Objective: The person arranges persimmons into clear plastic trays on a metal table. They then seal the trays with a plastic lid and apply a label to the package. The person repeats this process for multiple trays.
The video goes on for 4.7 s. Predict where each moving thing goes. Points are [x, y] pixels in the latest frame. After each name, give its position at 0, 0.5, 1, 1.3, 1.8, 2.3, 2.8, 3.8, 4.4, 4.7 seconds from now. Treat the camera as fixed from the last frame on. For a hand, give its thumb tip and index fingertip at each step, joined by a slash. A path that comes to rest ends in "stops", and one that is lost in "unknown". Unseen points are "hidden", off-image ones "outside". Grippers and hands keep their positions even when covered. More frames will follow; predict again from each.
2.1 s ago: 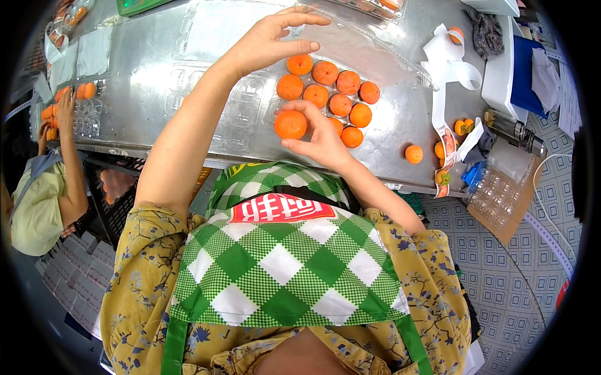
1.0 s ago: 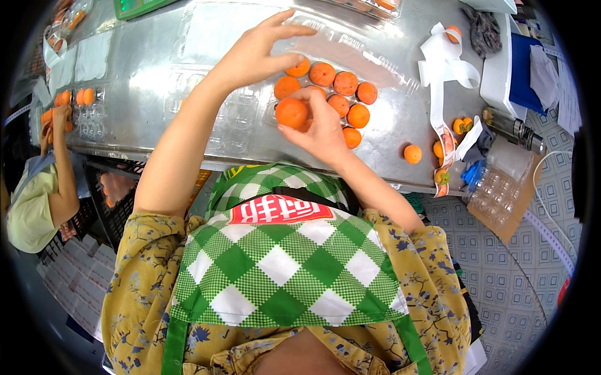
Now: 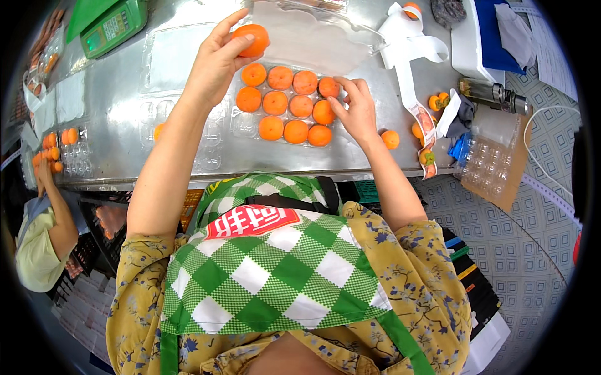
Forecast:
clear plastic clamshell tray of persimmons: [286, 105] [286, 105] [286, 105] [286, 105] [286, 105] [286, 105] [286, 105] [276, 110] [274, 112] [280, 111]
large orange persimmon: [251, 40] [242, 42] [233, 49] [235, 46] [237, 50] [245, 46] [236, 57] [130, 120] hidden hidden
orange persimmon: [411, 11] [411, 11] [408, 9] [409, 10] [438, 40] [270, 155] [243, 127] hidden hidden hidden
left hand: [249, 35]/[249, 14] [240, 35]/[244, 13] [233, 40]/[236, 21] [233, 37]/[236, 17] [233, 42]/[241, 21] [241, 37]/[248, 16] [230, 49]/[240, 27] [122, 117]/[128, 108] unknown
right hand: [333, 99]/[336, 80] [325, 96]/[329, 79] [410, 7]/[422, 7] [401, 7]/[411, 9] [435, 43]/[431, 26] [267, 168]/[267, 135] [245, 139]/[243, 118] [298, 113]/[298, 96] [298, 115]/[298, 98] [306, 139]/[304, 130]

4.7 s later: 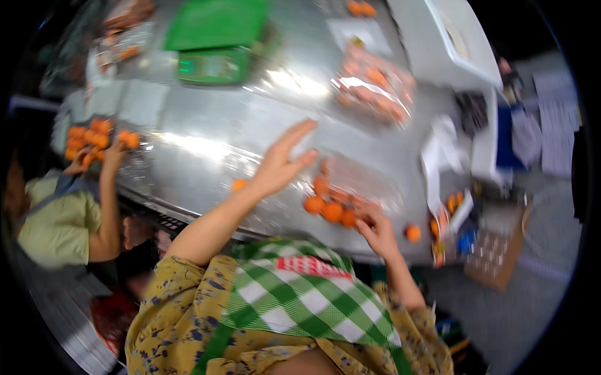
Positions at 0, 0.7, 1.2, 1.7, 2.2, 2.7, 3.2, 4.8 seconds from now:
clear plastic clamshell tray of persimmons: [345, 199] [347, 193] [352, 196] [357, 199] stops
strip of labels on white backing paper: [433, 183] [433, 183] [433, 183] [433, 183] [433, 183] [425, 180] [443, 181] [474, 187]
printed persimmon label: hidden hidden hidden hidden hidden [434, 213] [438, 212] [469, 201]
left hand: [311, 151]/[309, 121] [304, 186]/[304, 166] [307, 191]/[305, 194] [313, 216]/[314, 218] [312, 215]/[314, 221] [426, 208]/[417, 209] [453, 198]/[447, 194] [488, 188]/[485, 191]
right hand: [358, 224]/[357, 217] [370, 215]/[369, 218] [376, 214]/[378, 220] [359, 226]/[355, 227] [379, 232]/[372, 236] [441, 208]/[446, 197] [427, 247]/[440, 242] [483, 204]/[493, 201]

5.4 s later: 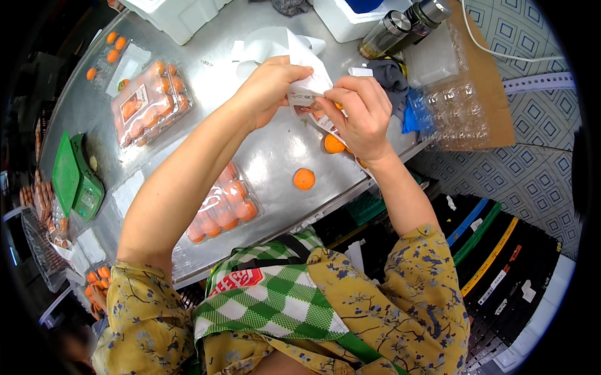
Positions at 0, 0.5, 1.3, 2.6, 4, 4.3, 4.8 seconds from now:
clear plastic clamshell tray of persimmons: [220, 206] [220, 206] [220, 206] [216, 198] [134, 110] stops
strip of labels on white backing paper: [306, 75] [290, 64] [259, 70] stops
printed persimmon label: [306, 101] [290, 221] [229, 224] [208, 204] [111, 122] [111, 122] hidden
left hand: [310, 67]/[316, 71] [268, 6]/[269, 21] [226, 236]/[222, 241] [202, 212]/[180, 204] [124, 191]/[99, 185] [156, 316]/[152, 321] [201, 319]/[196, 318]
right hand: [325, 104]/[333, 98] [311, 204]/[318, 201] [258, 203]/[259, 194] [247, 185]/[255, 167] [218, 145]/[217, 132] [204, 221]/[201, 212] [185, 257]/[180, 253]

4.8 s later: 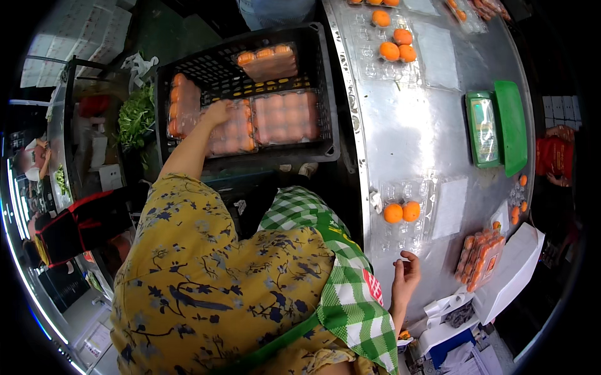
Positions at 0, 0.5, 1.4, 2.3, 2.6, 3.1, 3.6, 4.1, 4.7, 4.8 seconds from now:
clear plastic clamshell tray of persimmons: [183, 106] [183, 106] [183, 106] [179, 105] [368, 192] [408, 274] [414, 275] [415, 273] [409, 268] [410, 270]
left hand: [233, 113]/[233, 100] [253, 70]/[249, 50] [238, 118]/[235, 99] [169, 109]/[160, 87] [339, 210]/[343, 141] [417, 271]/[428, 259] [397, 280]/[394, 276] [382, 277]/[379, 273] [413, 262]/[416, 251] [423, 266]/[430, 260]
right hand: [399, 262]/[403, 255] [392, 249]/[396, 240] [388, 255]/[393, 245] [386, 252]/[389, 243] [394, 248]/[390, 226] [392, 292]/[395, 284] [385, 294]/[402, 291] [394, 282]/[416, 278] [405, 285]/[393, 287] [386, 285]/[380, 280]

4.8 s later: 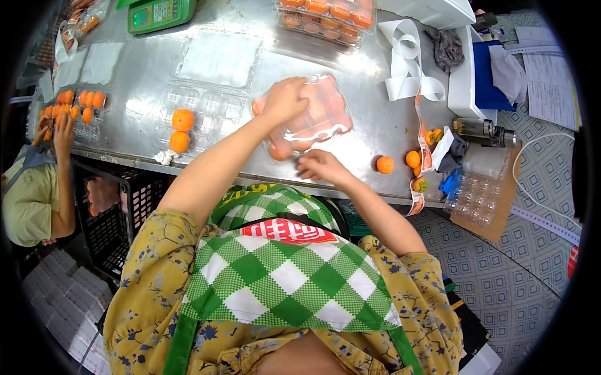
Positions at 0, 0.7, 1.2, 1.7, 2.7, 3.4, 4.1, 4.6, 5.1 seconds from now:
yellow-orange persimmon with green calyx: hidden hidden hidden [299, 98] [299, 98] [299, 98] [300, 101] [327, 96] [311, 99]
left hand: [302, 97]/[299, 84] [296, 150]/[301, 151] [292, 141]/[298, 144] [287, 149]/[289, 150] [277, 150]/[279, 157] [271, 103]/[273, 86] [259, 85]/[268, 76] [256, 83]/[277, 80] [277, 97]/[283, 74]
right hand: [301, 158]/[303, 159] [299, 142]/[285, 122] [296, 139]/[275, 121] [329, 75]/[307, 58] [361, 45]/[367, 47] [363, 94]/[373, 84] [299, 110]/[304, 95] [342, 93]/[311, 88] [305, 111]/[314, 89]

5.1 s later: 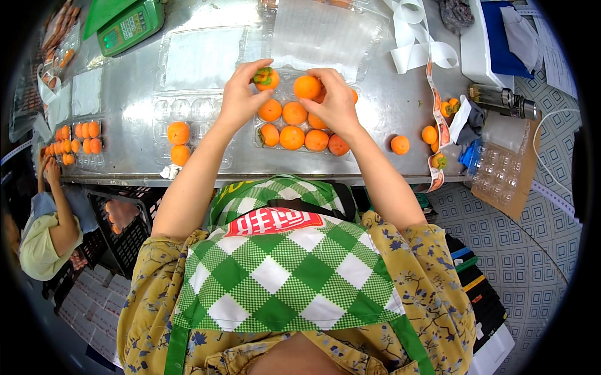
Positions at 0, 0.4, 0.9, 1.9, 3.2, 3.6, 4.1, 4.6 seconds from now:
small persimmon with green calyx: [266, 79] [274, 85] [275, 85] [277, 84] [276, 87] [275, 86] [267, 86] [280, 97]
yellow-orange persimmon with green calyx: [307, 87] [300, 84] [294, 92] [285, 105] hidden hidden [254, 113] [265, 120]
yellow-orange persimmon with green calyx: [320, 95] [320, 95] [320, 95] [320, 95] [335, 92] [317, 93] [302, 88] hidden
left hand: [270, 90]/[271, 64] [271, 94]/[281, 74] [292, 102]/[292, 76] [274, 103]/[284, 87] [268, 88]/[268, 82] [266, 84]/[264, 82] [255, 90]/[262, 86] [268, 94]/[279, 94]
right hand: [304, 100]/[310, 74] [296, 97]/[304, 75] [293, 109]/[306, 81] [328, 103]/[337, 86] [352, 89]/[328, 78] [318, 106]/[321, 80] [302, 97]/[310, 83] [282, 111]/[284, 80]

